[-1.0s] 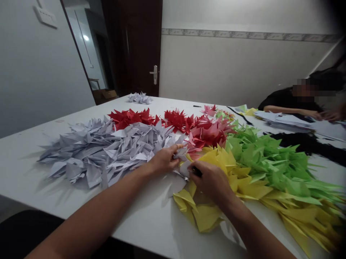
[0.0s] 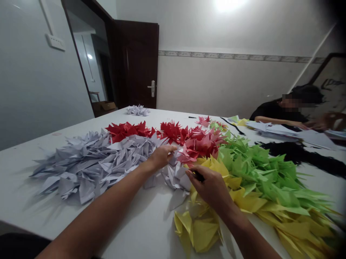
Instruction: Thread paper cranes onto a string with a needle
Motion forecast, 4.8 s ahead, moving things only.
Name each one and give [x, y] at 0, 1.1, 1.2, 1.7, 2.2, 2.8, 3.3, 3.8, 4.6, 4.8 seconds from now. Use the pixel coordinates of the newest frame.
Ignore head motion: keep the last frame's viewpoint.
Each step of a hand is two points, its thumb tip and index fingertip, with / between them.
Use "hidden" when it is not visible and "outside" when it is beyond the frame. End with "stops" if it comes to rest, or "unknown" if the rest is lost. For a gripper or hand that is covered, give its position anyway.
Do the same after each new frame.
black pen-like tool: [198, 176] [201, 172] [202, 171] [198, 172] [200, 172] [200, 178] [196, 167] [198, 172] [199, 175] [201, 170]
white paper crane: [175, 154] [177, 153] [183, 155] [190, 161] [185, 160] [187, 159] [182, 153] [186, 157] [187, 155] [186, 153]
left hand: [171, 154]/[178, 150] [170, 155]/[173, 152] [174, 161]/[180, 159] [183, 168]/[191, 163] [176, 157]/[179, 154] [188, 167]/[186, 148] [175, 161]/[178, 144] [183, 167]/[185, 150] [187, 161]/[183, 158] [184, 158]/[180, 154]
right hand: [188, 172]/[187, 173] [191, 168]/[188, 164] [192, 167]/[190, 158] [190, 167]/[186, 164] [193, 167]/[187, 161] [191, 170]/[185, 165] [190, 168]/[187, 154] [191, 167]/[187, 163] [189, 170]/[184, 166] [193, 168]/[188, 163]

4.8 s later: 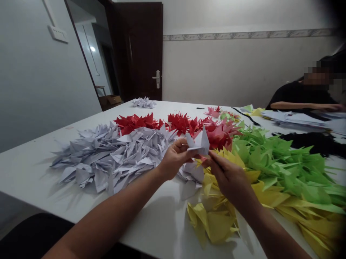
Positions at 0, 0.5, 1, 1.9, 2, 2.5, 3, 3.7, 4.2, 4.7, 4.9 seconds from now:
black pen-like tool: [216, 162] [224, 162] [225, 168] [219, 156] [218, 158] [213, 161] [214, 165] [211, 166] [221, 159] [214, 163] [215, 161]
white paper crane: [199, 144] [197, 168] [197, 168] hidden hidden hidden hidden hidden hidden hidden hidden
white paper crane: hidden hidden hidden [184, 142] [191, 141] [206, 149] [204, 152] [192, 144] [195, 167] hidden hidden
white paper crane: hidden hidden hidden hidden hidden hidden hidden hidden hidden [176, 147] [177, 138]
left hand: [199, 149]/[193, 145] [186, 151]/[190, 142] [181, 160]/[182, 149] [182, 148]/[185, 147] [183, 148]/[188, 148] [191, 157]/[197, 156] [194, 157]/[200, 160] [195, 147]/[188, 149] [176, 146]/[180, 140] [174, 150]/[179, 148] [173, 144]/[178, 138]
right hand: [208, 160]/[201, 155] [223, 149]/[215, 145] [218, 150]/[218, 139] [210, 155]/[209, 148] [208, 159]/[206, 147] [205, 161]/[199, 152] [207, 163]/[200, 156] [204, 164]/[199, 157] [210, 157]/[209, 150] [206, 161]/[203, 154] [206, 159]/[203, 151]

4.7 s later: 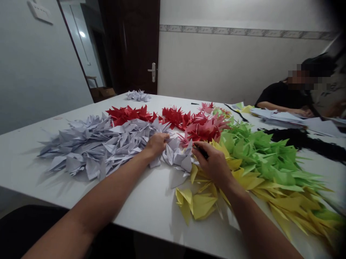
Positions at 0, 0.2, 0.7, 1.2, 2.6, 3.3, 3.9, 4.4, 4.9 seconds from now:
white paper crane: [168, 138] [169, 130] [184, 135] [188, 138] hidden hidden hidden hidden hidden
white paper crane: hidden hidden hidden hidden [155, 132] [174, 140] [191, 141] [190, 141] [181, 133]
left hand: [166, 141]/[171, 139] [165, 135]/[170, 130] [176, 141]/[181, 134] [179, 144]/[185, 136] [153, 136]/[153, 130] [172, 128]/[170, 125] [194, 153]/[193, 147] [187, 143]/[186, 137] [166, 126]/[166, 123]

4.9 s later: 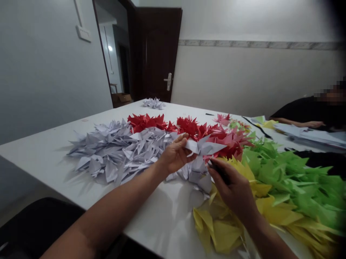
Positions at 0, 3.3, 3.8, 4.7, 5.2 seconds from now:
black pen-like tool: [220, 172] hidden hidden [215, 176] [210, 180]
white paper crane: [169, 171] [169, 171] [169, 171] [167, 174] [187, 159]

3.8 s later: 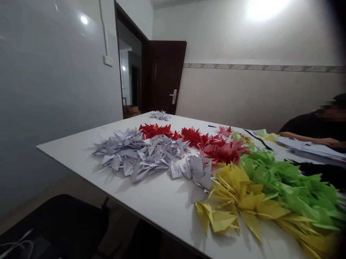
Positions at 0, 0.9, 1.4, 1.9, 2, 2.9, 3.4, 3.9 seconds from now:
black pen-like tool: hidden [213, 171] [209, 174] [216, 172] [217, 172] [218, 175] [212, 177] [210, 180]
white paper crane: [175, 170] [172, 177] [193, 164] [196, 164] [197, 167] [199, 167] [195, 168] [196, 170]

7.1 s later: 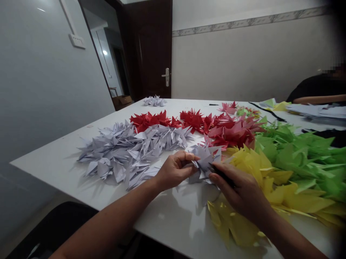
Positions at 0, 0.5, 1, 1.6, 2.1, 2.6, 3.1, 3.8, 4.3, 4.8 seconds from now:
black pen-like tool: [223, 176] [220, 178] [224, 180] [221, 176] [224, 172] [233, 168] [239, 169] [212, 180] [217, 180] [220, 175]
white paper crane: [203, 163] [199, 159] [207, 167] [194, 155] [204, 172] [210, 171] [210, 171] hidden hidden hidden
white paper crane: hidden hidden hidden hidden hidden hidden [178, 148] [203, 169] [207, 171] [190, 157]
left hand: [202, 167]/[199, 161] [198, 161]/[191, 157] [199, 171]/[198, 169] [193, 152]/[185, 154] [204, 169]/[197, 166] [172, 163]/[184, 153] [180, 151]/[180, 141] [194, 166]/[200, 157] [197, 169]/[202, 164] [190, 155]/[185, 149]
right hand: [212, 175]/[206, 166] [208, 177]/[201, 170] [207, 176]/[202, 182] [210, 174]/[203, 169] [210, 172]/[208, 165] [218, 163]/[217, 160] [225, 166]/[221, 154] [205, 178]/[204, 181] [205, 177]/[203, 179] [209, 173]/[205, 168]

